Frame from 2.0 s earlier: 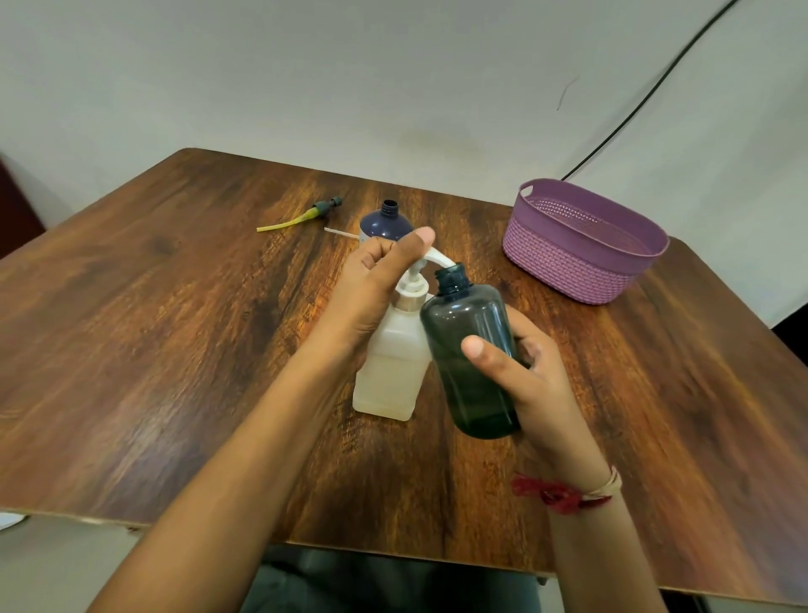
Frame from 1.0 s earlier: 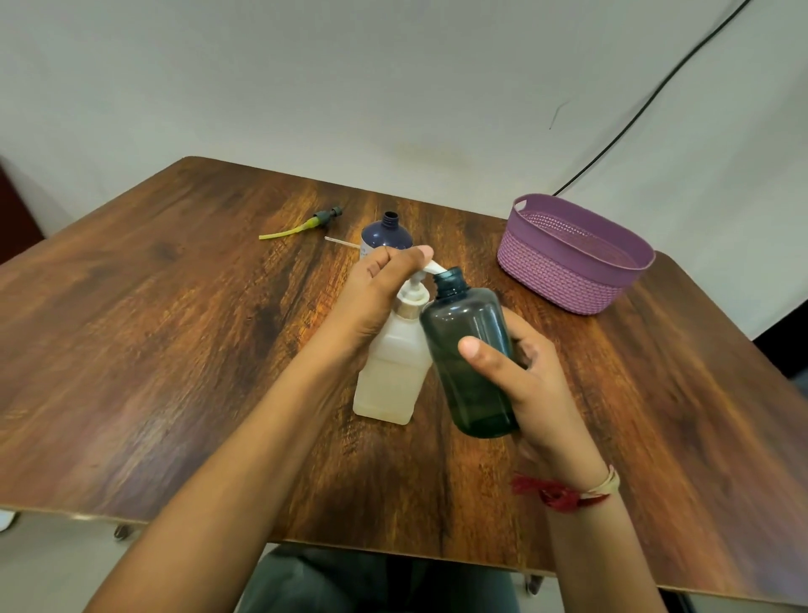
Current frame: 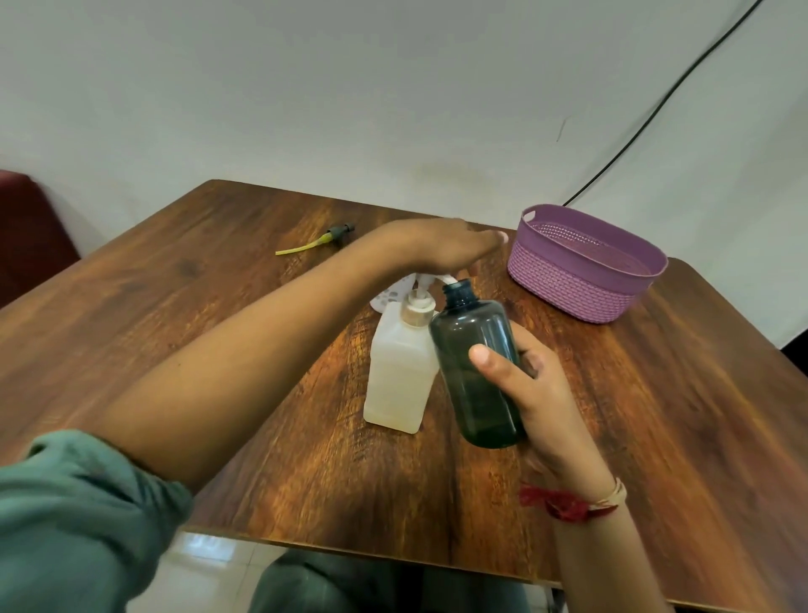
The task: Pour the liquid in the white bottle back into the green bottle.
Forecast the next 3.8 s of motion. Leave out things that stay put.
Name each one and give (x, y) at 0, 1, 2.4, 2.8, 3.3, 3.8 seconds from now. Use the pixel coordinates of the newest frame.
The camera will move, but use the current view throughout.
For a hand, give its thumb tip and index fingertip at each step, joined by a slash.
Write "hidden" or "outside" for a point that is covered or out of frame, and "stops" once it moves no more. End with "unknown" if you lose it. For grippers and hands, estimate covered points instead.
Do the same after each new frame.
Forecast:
left hand: (509, 234)/(482, 274) (481, 245)/(478, 283) (474, 248)/(476, 283) (477, 258)/(471, 292) stops

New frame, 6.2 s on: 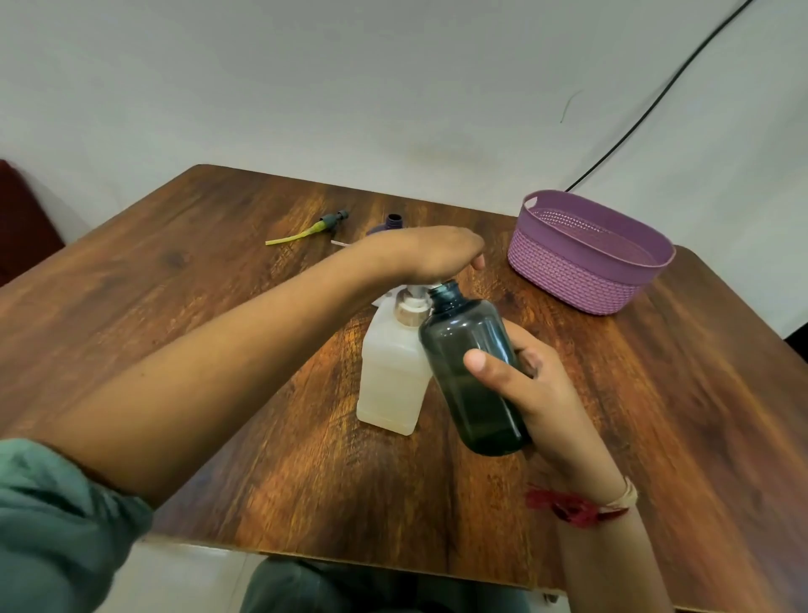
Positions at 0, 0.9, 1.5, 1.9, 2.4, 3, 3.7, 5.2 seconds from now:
left hand: (479, 242)/(482, 269) (483, 240)/(483, 278) (492, 246)/(487, 287) (493, 251)/(484, 294) (500, 243)/(489, 294) (519, 256)/(501, 303) (501, 251)/(491, 298) (507, 247)/(492, 295)
right hand: (469, 358)/(446, 335) (472, 358)/(451, 335) (478, 355)/(457, 331) (479, 361)/(456, 333) (475, 355)/(455, 331) (478, 356)/(459, 328) (477, 358)/(457, 328) (476, 360)/(459, 315)

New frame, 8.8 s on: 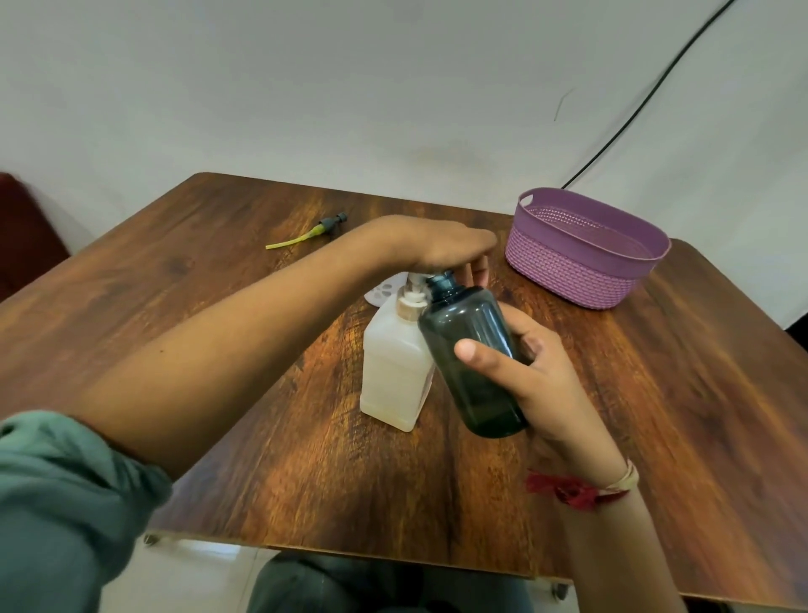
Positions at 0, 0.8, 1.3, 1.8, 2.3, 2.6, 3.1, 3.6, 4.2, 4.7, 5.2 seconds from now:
left hand: (492, 239)/(481, 287) (491, 240)/(481, 287) (489, 247)/(481, 293) (489, 247)/(479, 293) (486, 243)/(477, 287) (484, 249)/(475, 295) (488, 250)/(476, 296) (487, 242)/(475, 290) (485, 240)/(476, 287) (489, 212)/(493, 256) (425, 194)/(457, 227)
right hand: (465, 348)/(451, 311) (469, 347)/(453, 312) (468, 349)/(453, 313) (469, 355)/(452, 317) (464, 344)/(447, 314) (464, 351)/(447, 318) (464, 349)/(448, 315) (468, 352)/(451, 316) (464, 358)/(449, 320) (475, 375)/(477, 306) (479, 376)/(474, 313)

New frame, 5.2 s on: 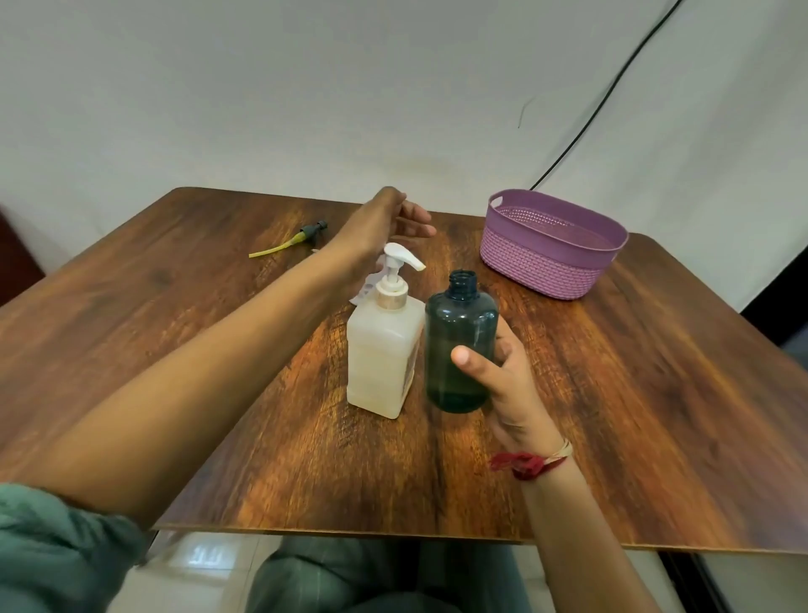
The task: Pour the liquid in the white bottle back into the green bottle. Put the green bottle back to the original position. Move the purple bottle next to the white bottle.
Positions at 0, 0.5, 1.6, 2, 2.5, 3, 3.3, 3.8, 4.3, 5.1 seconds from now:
dark green bottle: (460, 345) (442, 339) (407, 347) (429, 323) (470, 298) (477, 289) (472, 278) stops
white pump bottle: (384, 350) (385, 352) (265, 316) (261, 318) (269, 317) (276, 317) (278, 319) (275, 319) (272, 316) (282, 377)
purple bottle with flower pattern: (370, 283) (370, 283) (370, 283) (370, 283) (370, 283) (370, 283) (370, 283) (359, 259) (358, 284) (366, 322)
left hand: (398, 196)/(429, 225) (384, 280)/(378, 269) (292, 324)/(242, 267) (285, 325)/(242, 271) (303, 327)/(252, 276) (298, 329)/(259, 282) (305, 329)/(260, 285) (307, 327)/(257, 286) (298, 328)/(256, 282) (298, 392)/(275, 323)
right hand: (452, 352)/(448, 301) (438, 343)/(445, 297) (392, 363)/(429, 308) (410, 331)/(453, 288) (449, 303)/(491, 272) (463, 287)/(516, 260) (394, 249)/(454, 207) (341, 279)/(388, 250) (346, 308)/(380, 277) (363, 347)/(410, 292)

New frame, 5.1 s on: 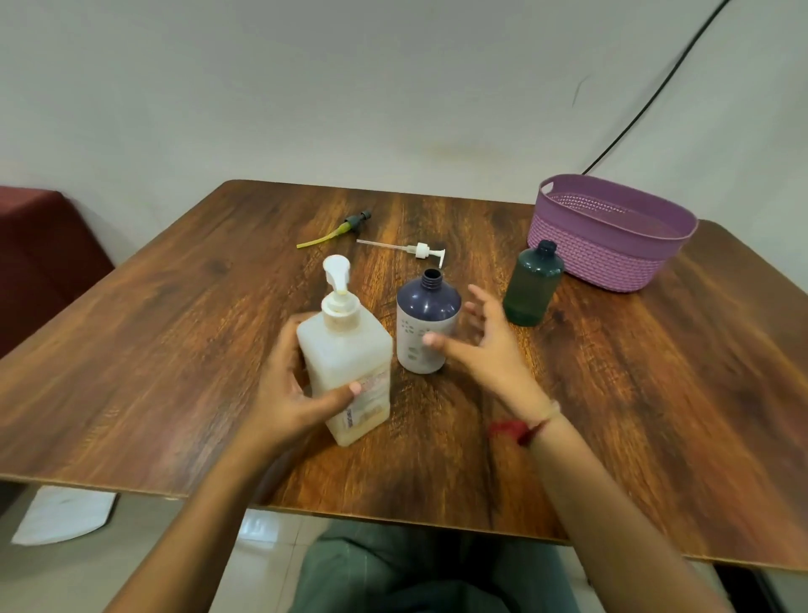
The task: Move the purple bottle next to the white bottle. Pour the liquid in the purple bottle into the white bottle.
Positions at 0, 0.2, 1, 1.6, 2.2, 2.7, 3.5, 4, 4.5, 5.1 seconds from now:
white pump bottle: (347, 369) (414, 390) (521, 359) (513, 340) (516, 336) (522, 336) (516, 347) (519, 347) (519, 340) (504, 341)
purple bottle with flower pattern: (427, 324) (427, 324) (427, 324) (432, 322) (455, 331) (471, 325) (476, 327) (476, 301) (487, 265) (472, 266)
left hand: (360, 383)/(338, 315) (423, 410)/(405, 331) (480, 338)/(420, 270) (456, 333)/(418, 284) (480, 355)/(448, 288) (493, 352)/(461, 282) (496, 352)/(464, 283) (492, 320)/(469, 259) (505, 305)/(456, 232) (482, 309)/(446, 235)
right hand: (418, 340)/(462, 285) (476, 327)/(477, 285) (535, 290)/(533, 291) (513, 279)/(521, 263) (551, 214)/(507, 257) (551, 229)/(513, 258) (537, 244)/(521, 239) (546, 255)/(527, 242) (524, 278)/(531, 230) (474, 302)/(528, 246)

